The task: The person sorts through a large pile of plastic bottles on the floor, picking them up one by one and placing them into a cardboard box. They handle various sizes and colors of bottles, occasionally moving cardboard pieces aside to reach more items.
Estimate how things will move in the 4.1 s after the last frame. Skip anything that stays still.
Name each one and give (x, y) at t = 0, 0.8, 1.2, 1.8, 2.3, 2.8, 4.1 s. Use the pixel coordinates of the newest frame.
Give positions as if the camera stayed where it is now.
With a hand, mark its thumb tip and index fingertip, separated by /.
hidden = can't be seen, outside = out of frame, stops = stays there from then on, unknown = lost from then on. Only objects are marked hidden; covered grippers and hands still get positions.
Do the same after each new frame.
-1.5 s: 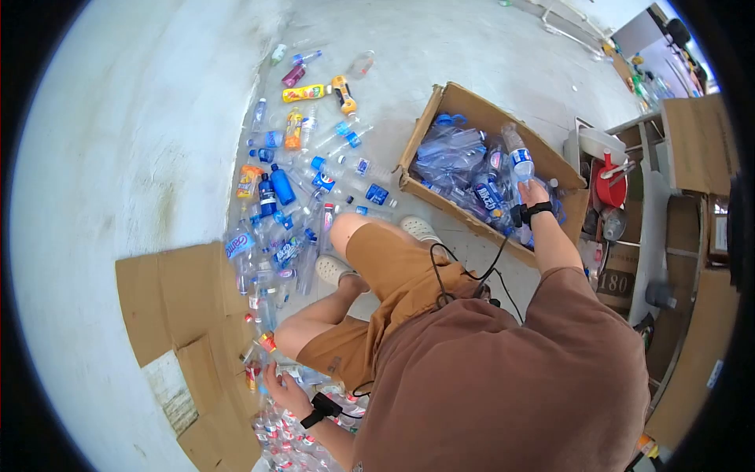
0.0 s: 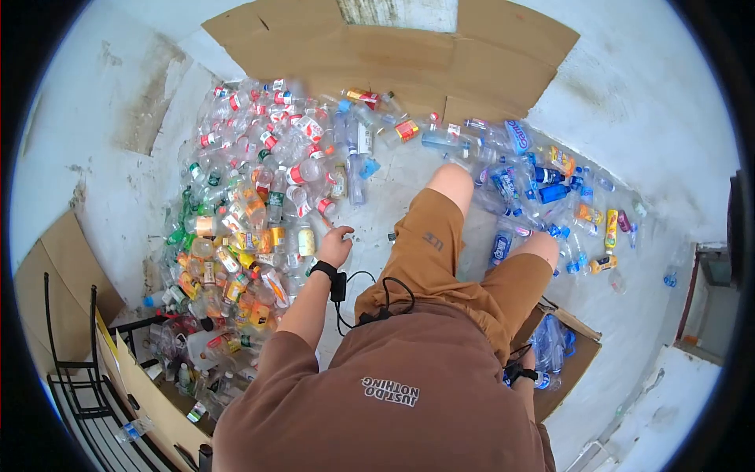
tall clear bluish bottle with white cap: (356, 179) (356, 179) (354, 179) (350, 191) (477, 205) (608, 310) (526, 388)
left hand: (348, 240)/(351, 230) (365, 209)/(364, 198) (371, 210)/(367, 198) (339, 211)/(335, 202) (410, 202)/(428, 180) (413, 181)/(415, 166) (427, 173)/(429, 162)
right hand: (525, 340)/(517, 340) (565, 256)/(565, 253) (562, 263)/(562, 262) (548, 246)/(547, 241) (547, 226)/(547, 208) (590, 357)/(589, 352) (516, 383)/(510, 384)

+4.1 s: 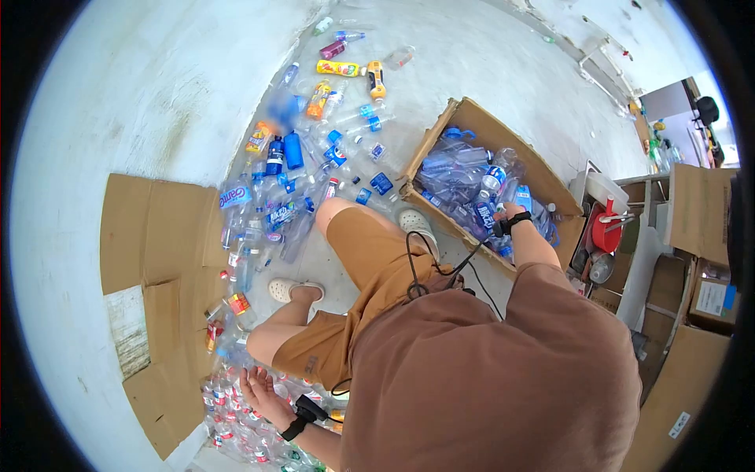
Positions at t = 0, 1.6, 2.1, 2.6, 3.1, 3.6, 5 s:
clear bluish bottle with dark neck band: (244, 349) (244, 349) (243, 349) (237, 365) (232, 317) (278, 260) (583, 192)
clear bluish bottle with pink label: (243, 356) (243, 356) (243, 356) (243, 356) (243, 356) (243, 356) (292, 386)
left hand: (249, 380)/(243, 370) (276, 341)/(273, 347) (256, 349)/(257, 350) (258, 360)/(260, 364) (242, 329)/(228, 318) (251, 352)/(241, 350) (292, 382)/(278, 372)
right hand: (498, 205)/(498, 209) (301, 276)/(302, 275) (309, 272)/(310, 271) (287, 278)/(289, 277) (228, 295)/(235, 300) (270, 251)/(277, 257) (598, 196)/(588, 189)

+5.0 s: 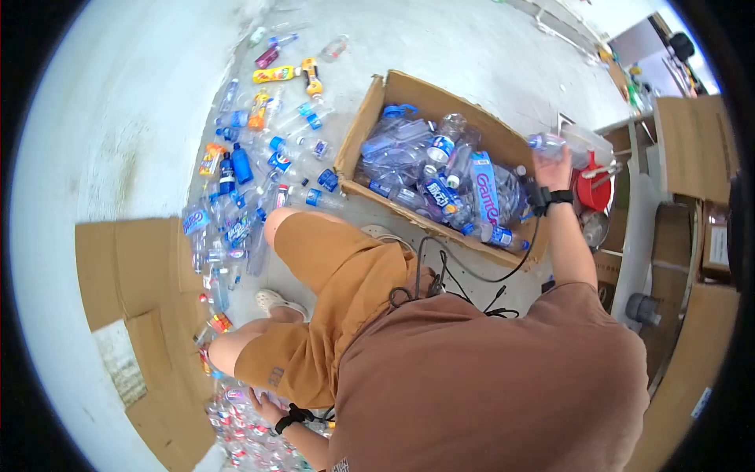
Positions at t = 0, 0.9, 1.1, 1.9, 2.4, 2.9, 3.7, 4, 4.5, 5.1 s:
clear bluish bottle with dark neck band: (547, 144) (504, 155) (504, 155) (504, 155) (504, 155) (504, 155) hidden hidden hidden hidden
clear bluish bottle with pink label: (270, 399) (176, 345) (228, 266) (541, 208) (531, 209) (533, 211) hidden hidden hidden hidden
left hand: (263, 395)/(249, 386) (213, 366)/(199, 350) (238, 322)/(244, 300) (243, 301)/(240, 280) (224, 341)/(217, 326) (223, 355)/(215, 341) (284, 403)/(277, 397) (309, 401)/(302, 397) (254, 352)/(248, 350) (226, 348)/(221, 345)
right hand: (566, 145)/(554, 140) (470, 166)/(464, 167) (393, 193)/(379, 174) (544, 225)/(543, 224) (529, 226)/(537, 226) (519, 221)/(526, 223) (357, 182)/(352, 177) (301, 209)/(296, 205) (256, 276)/(256, 272) (257, 268)/(258, 263)

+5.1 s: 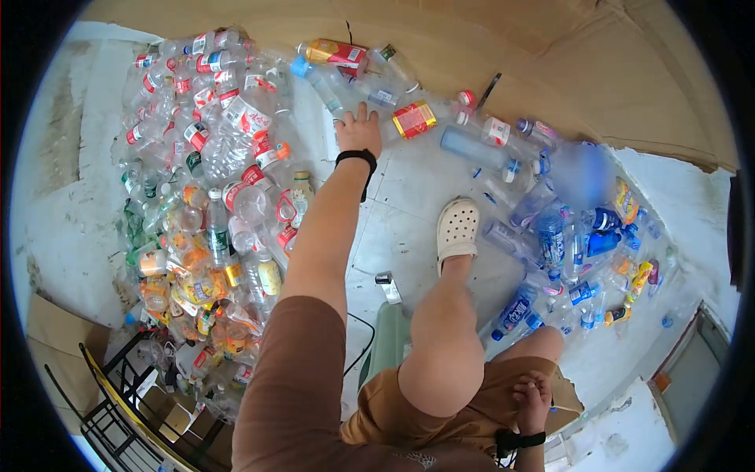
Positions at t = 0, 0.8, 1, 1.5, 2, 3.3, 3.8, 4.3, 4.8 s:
clear bottle with red and yellow label: (412, 120) (417, 128) (404, 148) (261, 291) (208, 364) hidden hidden hidden hidden
left hand: (369, 130)/(373, 113) (396, 168)/(380, 135) (399, 193)/(371, 174) (286, 341)/(280, 325) (238, 384)/(237, 370) (285, 371)/(289, 365) (277, 363)/(279, 356) (293, 411)/(290, 389) (553, 398)/(574, 375)
right hand: (531, 383)/(533, 374) (533, 382)/(535, 372) (530, 385)/(532, 375) (521, 397)/(523, 386) (525, 405)/(527, 392) (528, 417)/(530, 408) (531, 417)/(532, 410) (536, 421)/(538, 413) (551, 322)/(543, 316)

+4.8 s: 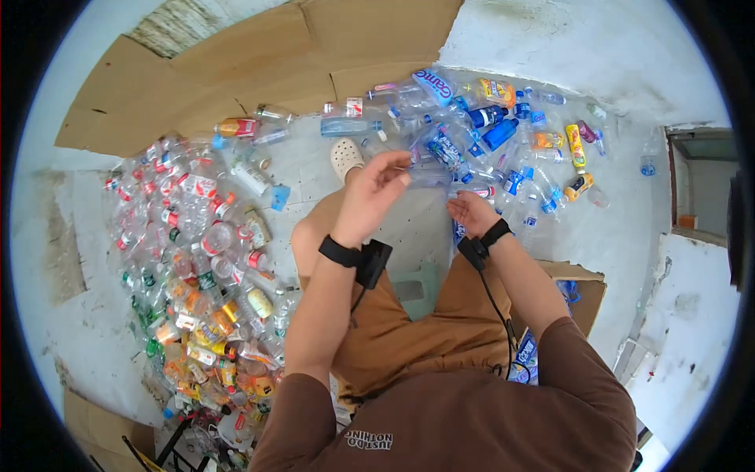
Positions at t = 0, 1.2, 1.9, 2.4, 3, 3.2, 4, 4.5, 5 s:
blue Mizone bottle with white lettering: (446, 151) (521, 124) (584, 375) (574, 303) (555, 311) (554, 304) (542, 299) hidden hidden
left hand: (405, 182)/(409, 159) (409, 164)/(411, 151) (447, 234)/(449, 221) (438, 284)/(441, 264) (448, 276)/(453, 259) (436, 274)/(441, 258) (424, 265)/(428, 248) (416, 232)/(421, 215) (380, 167)/(382, 149)
right hand: (460, 193)/(455, 196) (512, 148)/(516, 139) (581, 379)/(576, 374) (569, 306)/(566, 308) (545, 324)/(571, 309) (553, 306)/(558, 305) (537, 302)/(549, 297) (555, 283)/(562, 276) (412, 195)/(411, 189)

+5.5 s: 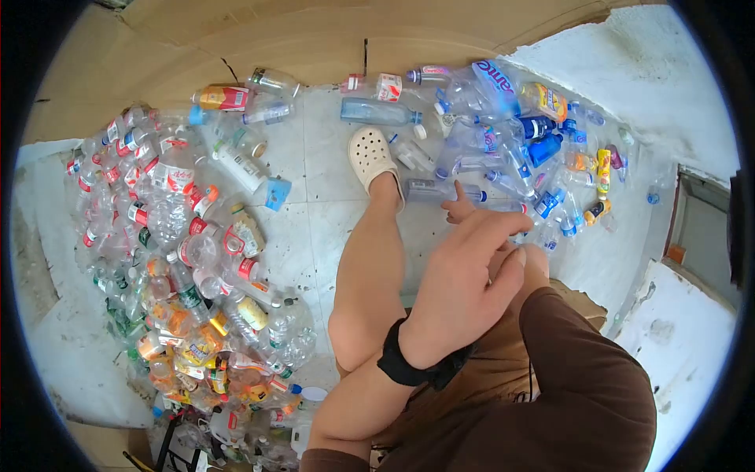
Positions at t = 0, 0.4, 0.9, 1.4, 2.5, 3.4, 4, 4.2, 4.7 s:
tall clear bluish bottle with blue cap: (441, 191) (480, 209) (608, 329) (562, 323) (559, 308) hidden hidden hidden hidden
small clear bottle with white label: (412, 155) (412, 155) (412, 155) (412, 155) (412, 155) (412, 155) (412, 155) (404, 161) (405, 299)
left hand: (514, 255)/(524, 225) (516, 249)/(525, 223) (492, 333)/(508, 283) outside/(320, 445) outside (363, 346)/(361, 326) (423, 186)/(417, 162) (427, 181)/(417, 161) (411, 344)/(438, 342)
right hand: (447, 203)/(449, 182) (452, 217)/(457, 195) (613, 368)/(634, 344) (569, 340)/(580, 326) (564, 317)/(576, 314) (586, 344)/(587, 334) (536, 294)/(529, 281) (539, 295)/(532, 282) (552, 335)/(548, 322)

